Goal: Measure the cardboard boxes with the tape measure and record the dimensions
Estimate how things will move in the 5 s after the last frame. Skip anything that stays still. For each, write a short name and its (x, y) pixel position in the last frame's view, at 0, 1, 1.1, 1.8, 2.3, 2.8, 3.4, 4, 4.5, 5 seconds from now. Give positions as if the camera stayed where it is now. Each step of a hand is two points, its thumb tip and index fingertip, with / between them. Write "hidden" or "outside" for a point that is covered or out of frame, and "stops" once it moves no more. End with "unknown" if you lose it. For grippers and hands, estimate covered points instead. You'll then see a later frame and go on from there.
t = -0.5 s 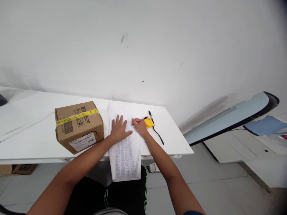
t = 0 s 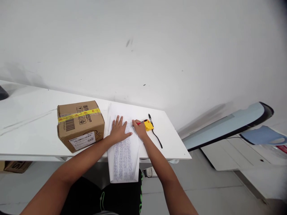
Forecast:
cardboard box with yellow tape: (81, 125) (81, 125) (81, 125) (81, 125) (84, 129) (88, 140) (88, 140) (90, 132) (89, 132) (85, 135)
yellow tape measure: (148, 125) (148, 125) (148, 125) (146, 126) (135, 111) (70, 118) (61, 117) (112, 130) (97, 121) (62, 123)
red pen: (139, 124) (142, 124) (138, 124) (131, 129) (123, 135) stops
left hand: (132, 133)/(126, 122) (132, 133)/(129, 125) (132, 133)/(128, 122) (133, 134)/(136, 128) (66, 128)/(59, 117) (74, 127)/(81, 115) (70, 126)/(70, 111) (71, 125)/(72, 114) (70, 124)/(72, 115) (67, 132)/(52, 124)
right hand: (133, 120)/(135, 126) (134, 119)/(133, 120) (134, 120)/(134, 115) (142, 126)/(146, 121) (136, 111)/(137, 108) (72, 103)/(78, 98) (55, 113)/(60, 107) (109, 127)/(107, 120) (94, 116)/(94, 109) (57, 127)/(61, 107)

